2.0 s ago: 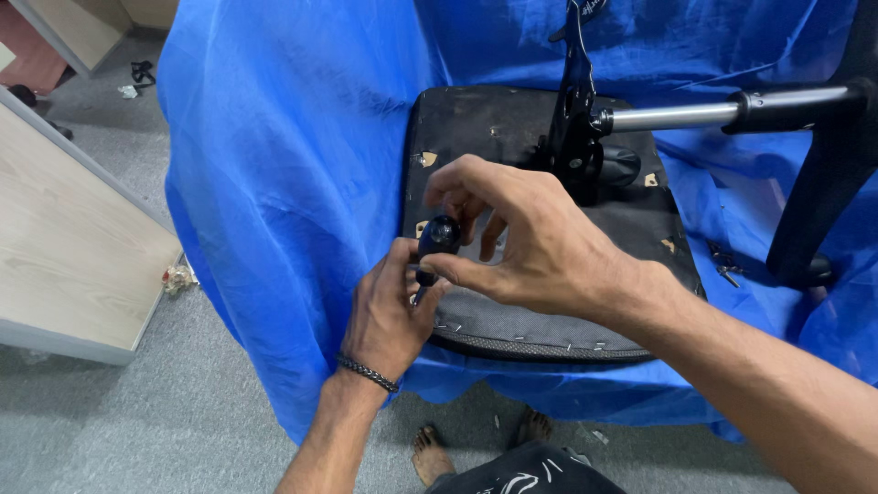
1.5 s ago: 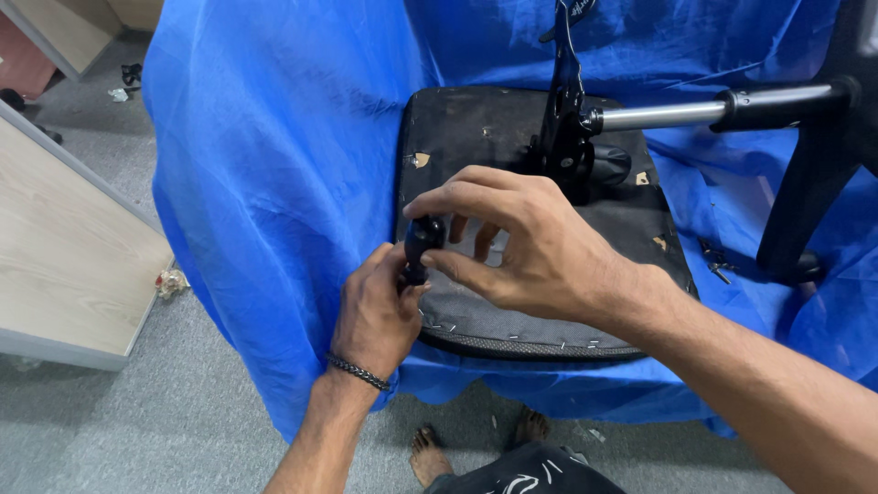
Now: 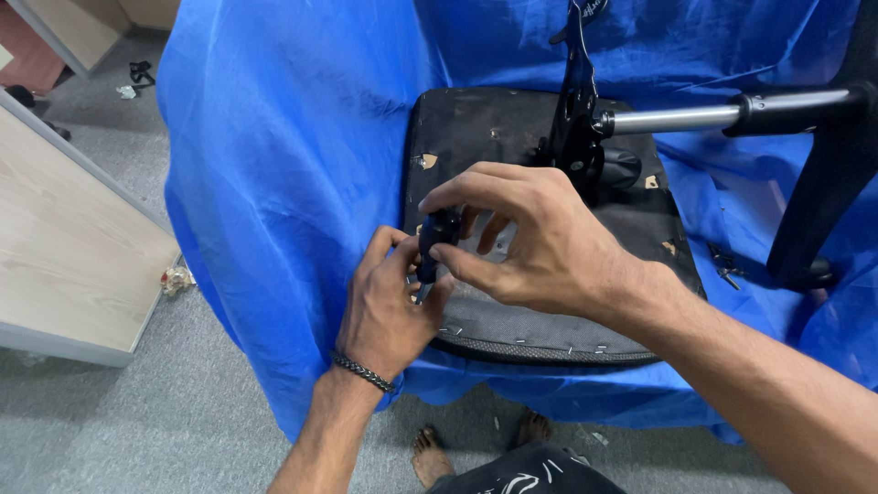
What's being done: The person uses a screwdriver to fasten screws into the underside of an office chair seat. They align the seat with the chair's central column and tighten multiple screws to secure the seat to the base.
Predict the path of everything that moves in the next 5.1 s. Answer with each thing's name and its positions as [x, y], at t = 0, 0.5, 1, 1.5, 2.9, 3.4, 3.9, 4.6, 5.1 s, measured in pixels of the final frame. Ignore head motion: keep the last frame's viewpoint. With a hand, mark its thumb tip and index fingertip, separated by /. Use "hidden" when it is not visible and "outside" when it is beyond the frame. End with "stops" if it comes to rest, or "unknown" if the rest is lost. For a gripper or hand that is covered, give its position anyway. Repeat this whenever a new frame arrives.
left hand: [451, 280]/[434, 258] [447, 276]/[427, 245] [441, 276]/[431, 236] [445, 273]/[429, 251] [455, 268]/[424, 238] [445, 277]/[427, 243] [445, 271]/[418, 225] [434, 270]/[418, 237] [444, 274]/[421, 228]
right hand: [445, 254]/[429, 205] [441, 260]/[428, 210] [440, 257]/[433, 209] [448, 254]/[433, 215] [437, 257]/[451, 210] [431, 262]/[435, 211] [432, 262]/[425, 212] [425, 268]/[422, 209] [436, 256]/[429, 204]

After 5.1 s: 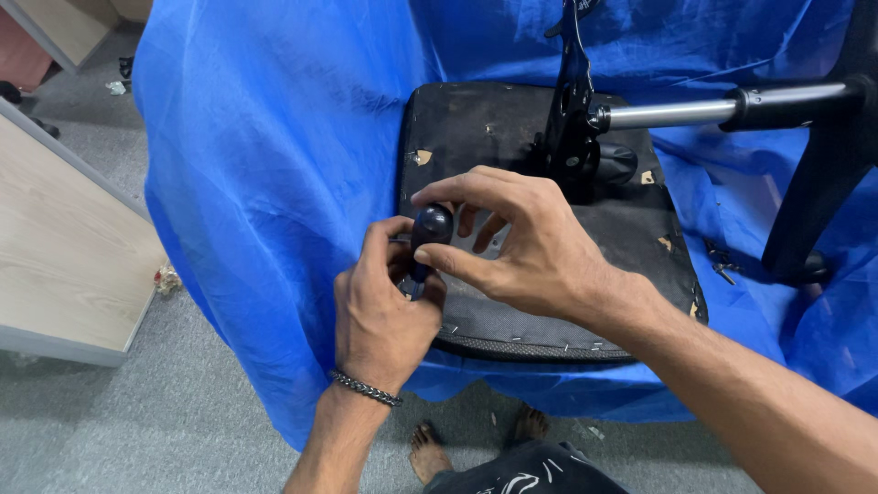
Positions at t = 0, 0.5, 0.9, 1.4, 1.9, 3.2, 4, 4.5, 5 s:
right hand: [428, 257]/[421, 205] [420, 257]/[418, 208] [444, 256]/[414, 202] [450, 256]/[416, 207] [439, 265]/[411, 209] [433, 253]/[429, 199] [436, 254]/[418, 205] [431, 251]/[424, 202] [443, 248]/[430, 195]

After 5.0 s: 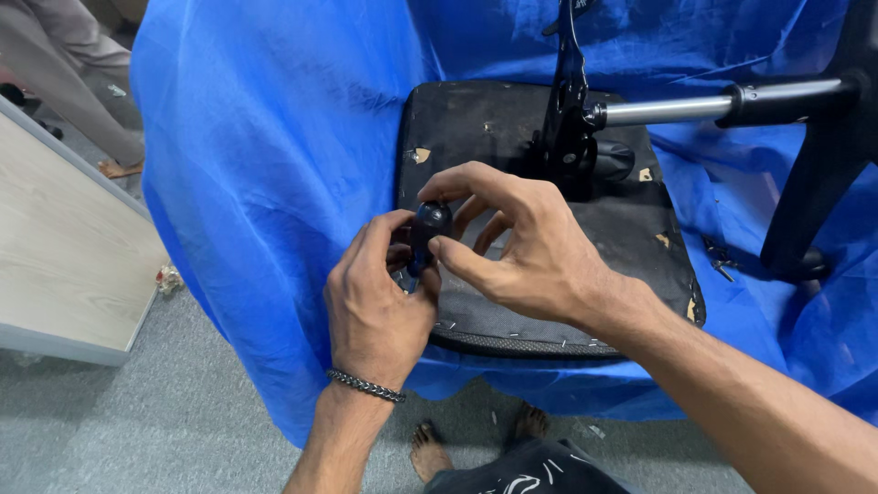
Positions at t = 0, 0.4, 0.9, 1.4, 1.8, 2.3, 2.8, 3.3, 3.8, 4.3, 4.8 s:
left hand: [431, 264]/[411, 216] [445, 257]/[419, 223] [456, 250]/[414, 214] [440, 235]/[402, 220] [445, 243]/[411, 208] [445, 253]/[418, 210] [441, 246]/[413, 217] [439, 247]/[413, 212] [430, 253]/[407, 215] [429, 262]/[414, 214] [439, 261]/[413, 220]
right hand: [441, 248]/[428, 195] [434, 261]/[427, 205] [427, 262]/[420, 206] [448, 246]/[418, 186] [431, 239]/[454, 193] [430, 256]/[430, 193] [434, 241]/[429, 189] [451, 250]/[423, 205] [450, 244]/[425, 183] [433, 242]/[439, 179] [431, 237]/[441, 184]

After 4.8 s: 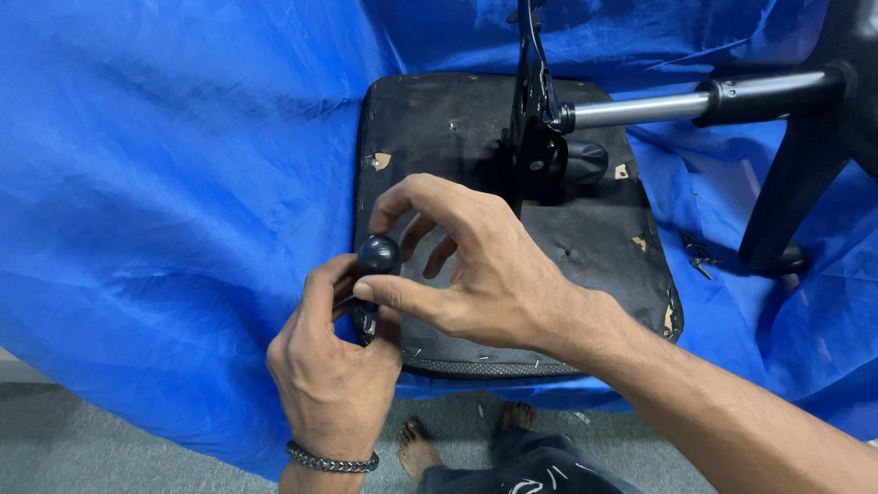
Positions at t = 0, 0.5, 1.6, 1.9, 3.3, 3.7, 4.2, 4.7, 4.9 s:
black and blue screwdriver: [375, 270] [365, 276] [363, 286] [373, 287] [371, 284] [379, 282] [373, 281] [371, 272] [372, 266]
left hand: [390, 301]/[356, 259] [390, 290]/[342, 252] [398, 292]/[345, 265] [393, 292]/[349, 274] [391, 296]/[365, 252] [410, 296]/[359, 250] [398, 287]/[363, 246] [403, 277]/[364, 236] [413, 273]/[372, 217]
right hand: [365, 293]/[375, 227] [374, 301]/[365, 225] [379, 310]/[350, 247] [355, 312]/[375, 247] [378, 308]/[382, 236] [367, 297]/[364, 250] [384, 281]/[360, 243] [397, 278]/[373, 227] [373, 274]/[365, 228]

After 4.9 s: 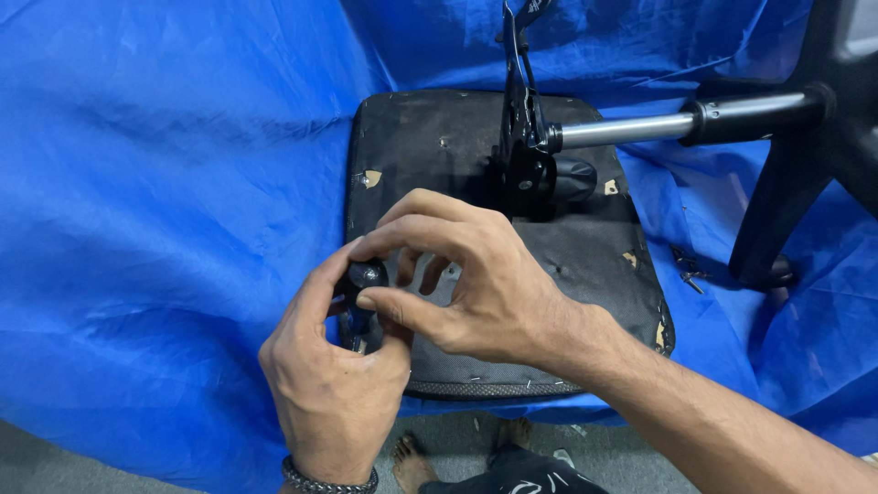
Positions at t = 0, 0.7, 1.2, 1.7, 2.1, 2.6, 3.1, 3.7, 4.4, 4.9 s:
left hand: [404, 297]/[362, 244] [411, 307]/[358, 248] [415, 303]/[357, 244] [395, 305]/[357, 266] [400, 300]/[358, 273] [402, 299]/[365, 275] [412, 302]/[363, 268] [407, 307]/[357, 273] [405, 305]/[359, 266] [392, 293]/[344, 246]
right hand: [362, 304]/[353, 258] [359, 309]/[384, 262] [354, 303]/[375, 263] [376, 309]/[349, 262] [362, 316]/[391, 270] [363, 312]/[402, 273] [357, 311]/[405, 273] [365, 308]/[400, 273] [371, 316]/[392, 276] [381, 293]/[360, 258]

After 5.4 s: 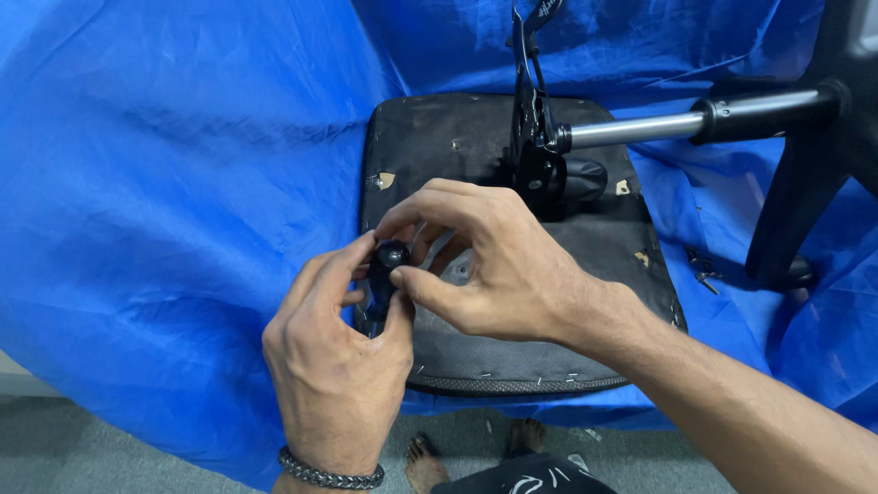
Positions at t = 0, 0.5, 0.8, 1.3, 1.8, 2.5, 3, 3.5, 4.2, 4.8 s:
black and blue screwdriver: [384, 276] [386, 278] [384, 278] [384, 276] [386, 282] [389, 282] [385, 292] [393, 290] stops
left hand: [402, 287]/[371, 236] [404, 282]/[380, 236] [419, 280]/[358, 219] [408, 282]/[376, 234] [413, 291]/[377, 249] [413, 283]/[377, 263] [422, 302]/[378, 259] [422, 296]/[380, 259] [432, 296]/[388, 255] [432, 295]/[389, 256]
right hand: [400, 278]/[386, 234] [389, 280]/[405, 234] [384, 280]/[392, 239] [401, 275]/[395, 233] [373, 284]/[411, 253] [383, 286]/[430, 261] [377, 294]/[410, 269] [404, 288]/[392, 247] [406, 287]/[402, 262] [409, 284]/[400, 262]

